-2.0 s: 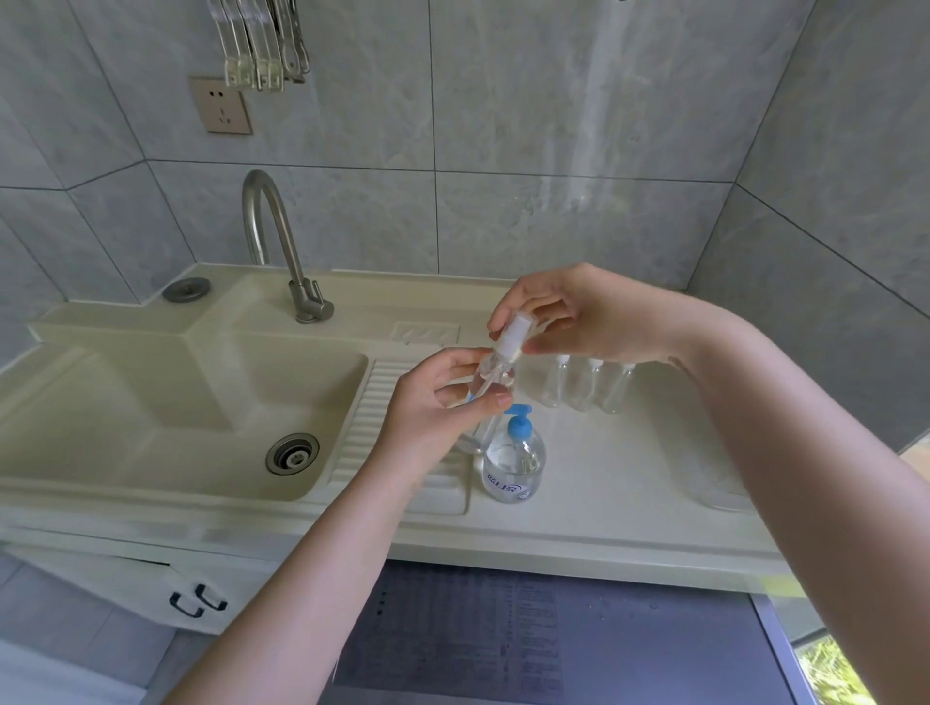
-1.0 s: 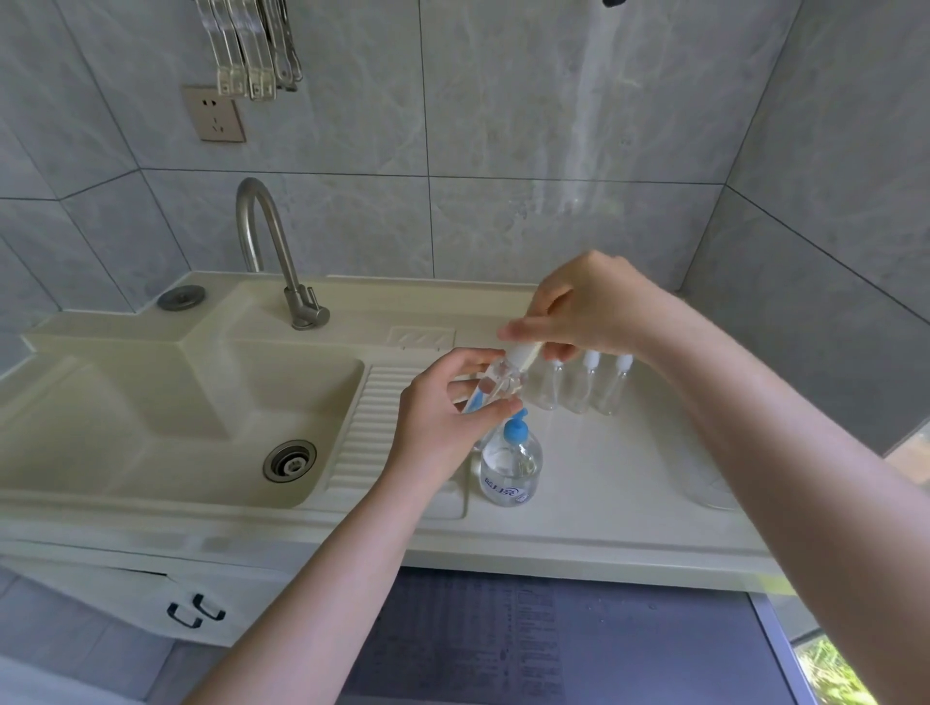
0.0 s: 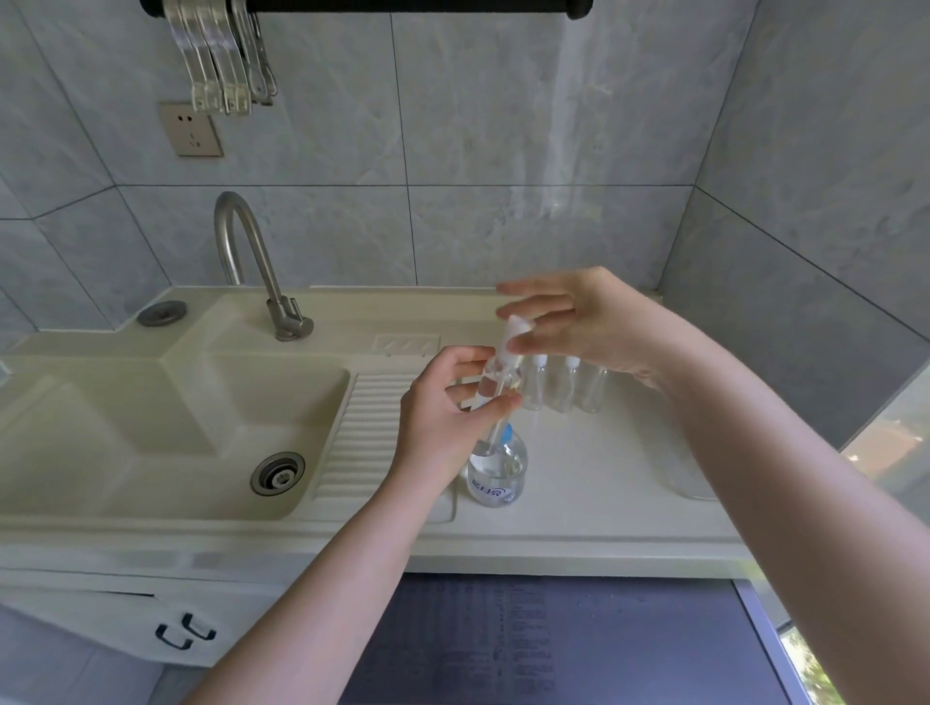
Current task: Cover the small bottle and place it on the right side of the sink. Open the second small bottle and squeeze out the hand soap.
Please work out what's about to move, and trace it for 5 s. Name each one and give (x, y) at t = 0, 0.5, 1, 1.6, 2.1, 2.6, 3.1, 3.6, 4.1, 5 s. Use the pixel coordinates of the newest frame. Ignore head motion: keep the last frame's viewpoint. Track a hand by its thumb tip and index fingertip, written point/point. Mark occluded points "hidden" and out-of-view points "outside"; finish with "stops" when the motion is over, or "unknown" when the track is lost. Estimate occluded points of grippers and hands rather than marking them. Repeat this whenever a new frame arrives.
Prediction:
small clear spray bottle: (497, 390) (525, 390) (598, 357) (661, 371) (684, 348) (662, 363) stops
small clear spray bottle: (535, 385) (535, 385) (535, 385) (535, 385) (535, 385) (535, 385) (535, 385) (535, 385) (535, 385) (523, 345)
white spray cap with tube: (539, 359) (539, 359) (539, 359) (539, 359) (539, 359) (539, 359) (539, 359) (539, 359) (539, 359) (549, 286)
left hand: (520, 399)/(495, 358) (547, 403)/(514, 363) (604, 403)/(585, 375) (664, 412)/(643, 377) (651, 413)/(639, 392) (650, 419)/(643, 405) (649, 414)/(649, 406) (635, 390)/(637, 376) (530, 344)/(515, 326) (545, 344)/(533, 326)
right hand: (498, 345)/(494, 302) (522, 358)/(526, 331) (589, 317)/(617, 306) (647, 380)/(659, 372) (668, 358)/(686, 345) (651, 374)/(667, 364) (650, 374)/(666, 362) (656, 330)/(661, 292) (544, 346)/(532, 315) (547, 273)/(545, 255)

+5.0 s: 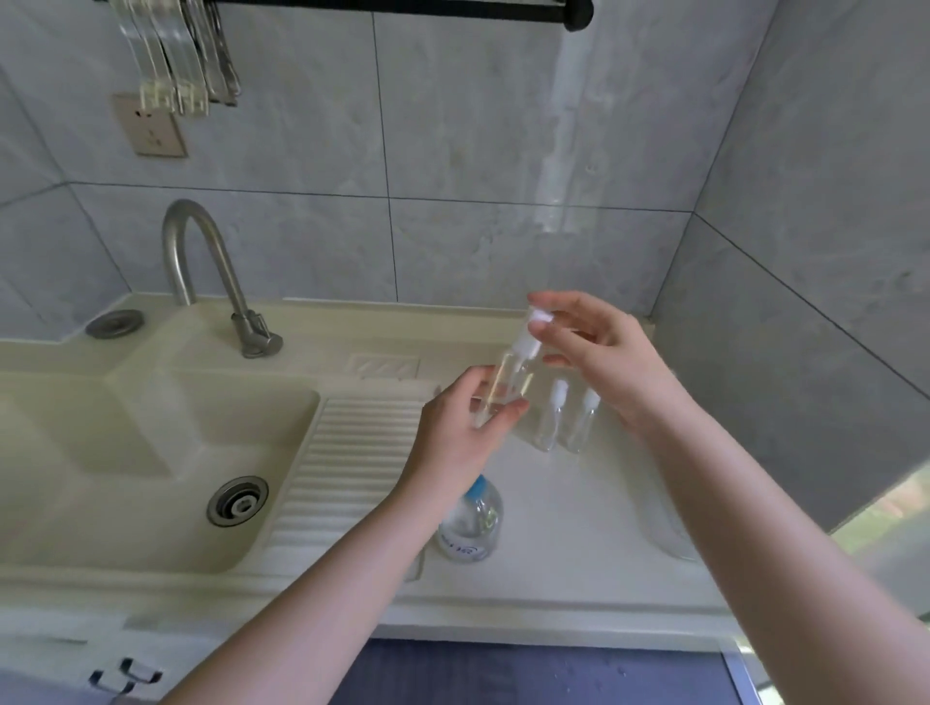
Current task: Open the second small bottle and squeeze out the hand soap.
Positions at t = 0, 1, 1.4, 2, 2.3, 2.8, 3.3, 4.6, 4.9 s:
small clear spray bottle: (503, 388) (517, 456) (513, 459) (502, 471) (504, 471) (492, 468) (475, 481) (411, 564) (403, 532)
white spray cap with tube: (532, 331) (539, 381) (535, 386) (523, 396) (527, 401) (648, 340) (616, 533) hidden hidden
left hand: (525, 400)/(513, 377) (541, 465)/(529, 440) (535, 469)/(521, 444) (524, 484)/(510, 458) (525, 483)/(512, 454) (511, 493)/(499, 462) (503, 504)/(481, 478) (435, 585)/(409, 552) (408, 557)/(393, 530)
right hand: (529, 323)/(529, 299) (522, 384)/(579, 320) (522, 390)/(578, 319) (496, 396)/(560, 323) (513, 389)/(538, 340) (635, 335)/(650, 301) (600, 525)/(616, 528) (493, 488)/(478, 450) (485, 480)/(469, 448)

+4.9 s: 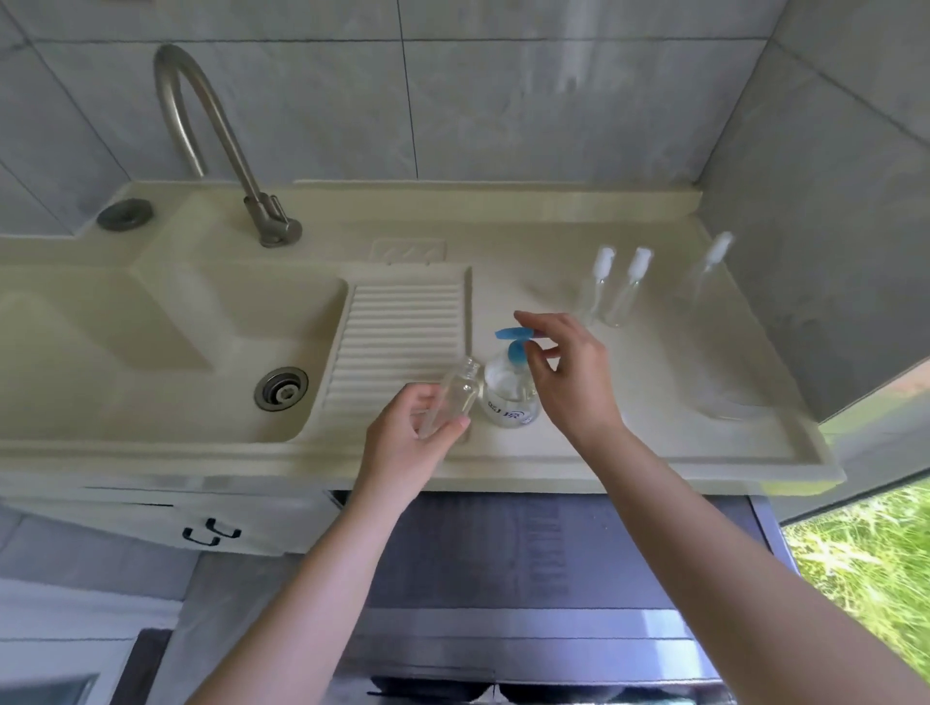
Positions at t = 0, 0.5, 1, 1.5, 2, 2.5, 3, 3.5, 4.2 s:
small clear spray bottle: (452, 401) (460, 363) (464, 350) (465, 345) (465, 339) (463, 343) stops
left hand: (466, 417)/(448, 395) (472, 384)/(458, 354) (474, 373)/(469, 329) (471, 376)/(480, 327) (468, 368)/(481, 316) (466, 375)/(476, 326) (462, 377)/(472, 327) stops
right hand: (537, 345)/(519, 315) (538, 304)/(521, 292) (518, 307)/(500, 311) (518, 294)/(509, 307) (513, 279)/(531, 249) (518, 273)/(535, 233) (520, 278)/(537, 238) stops

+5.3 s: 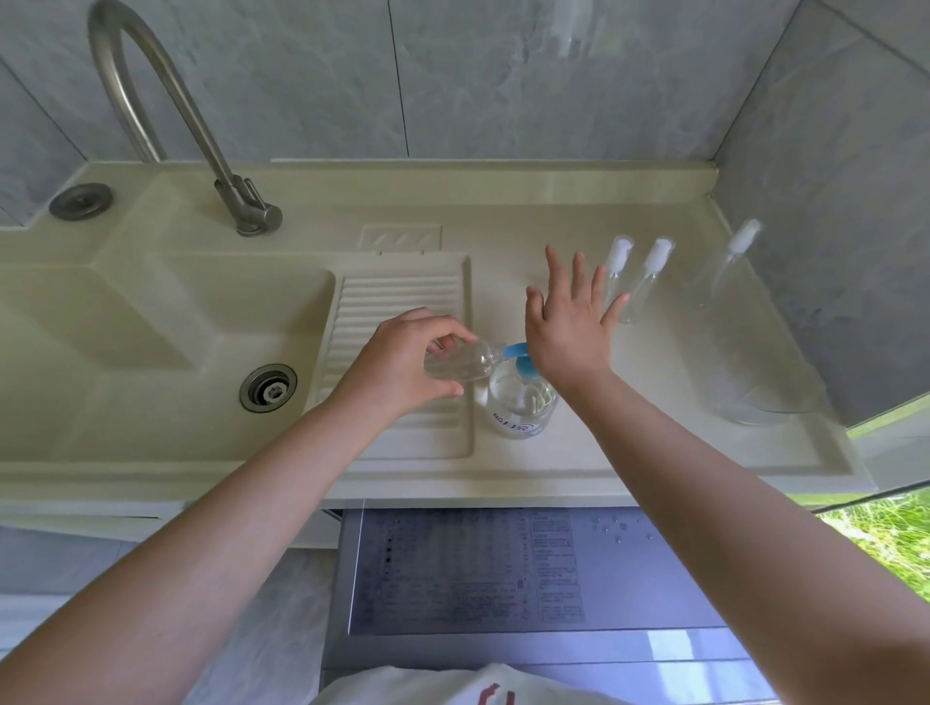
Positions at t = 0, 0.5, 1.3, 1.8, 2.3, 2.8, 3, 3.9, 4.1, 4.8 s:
right hand: (539, 289)/(555, 248) (537, 282)/(557, 241) (543, 284)/(554, 231) (549, 288)/(547, 218) (550, 289)/(541, 218) (539, 290)/(555, 236) (526, 276)/(558, 217) (527, 276)/(554, 215) (526, 281)/(548, 225) (535, 285)/(552, 228)

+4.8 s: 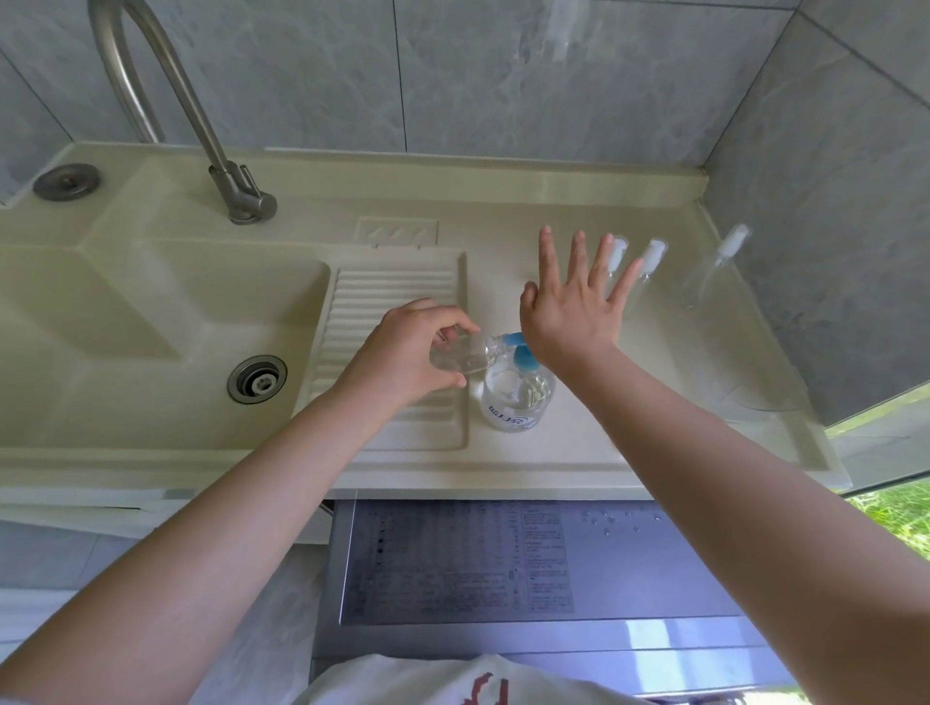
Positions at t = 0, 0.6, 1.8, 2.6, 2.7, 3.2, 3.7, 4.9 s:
right hand: (534, 280)/(552, 224) (530, 275)/(558, 214) (525, 276)/(549, 224) (535, 280)/(550, 222) (538, 279)/(551, 214) (549, 288)/(539, 216) (537, 282)/(535, 217) (564, 283)/(532, 209)

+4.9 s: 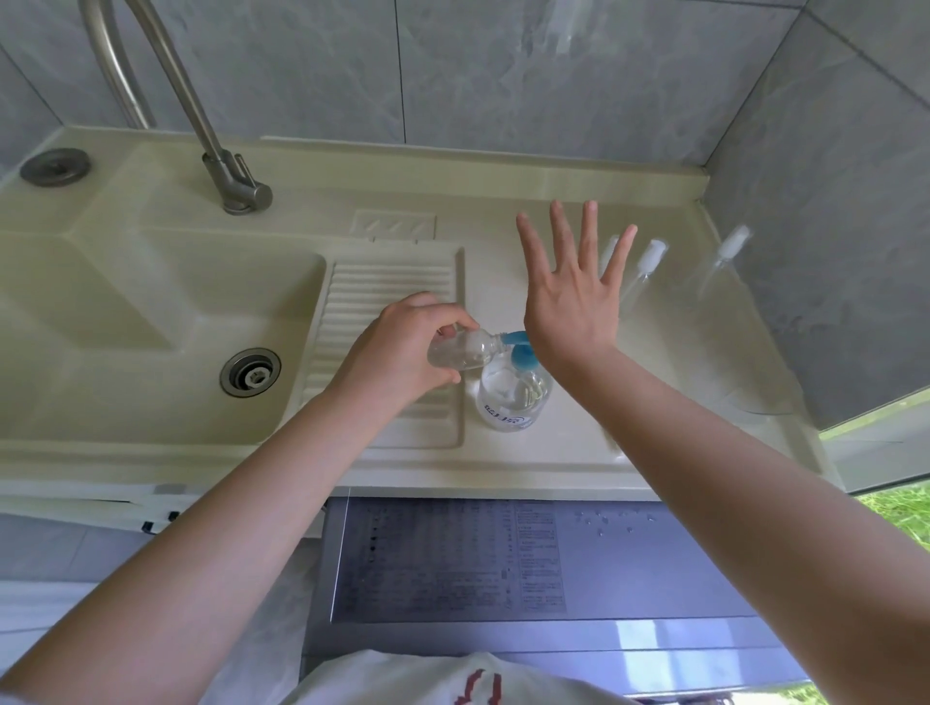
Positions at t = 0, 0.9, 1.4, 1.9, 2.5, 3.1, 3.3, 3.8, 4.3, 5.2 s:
right hand: (563, 282)/(532, 206) (551, 279)/(527, 208) (547, 281)/(536, 211) (539, 275)/(537, 195) (536, 277)/(537, 203) (558, 285)/(531, 205) stops

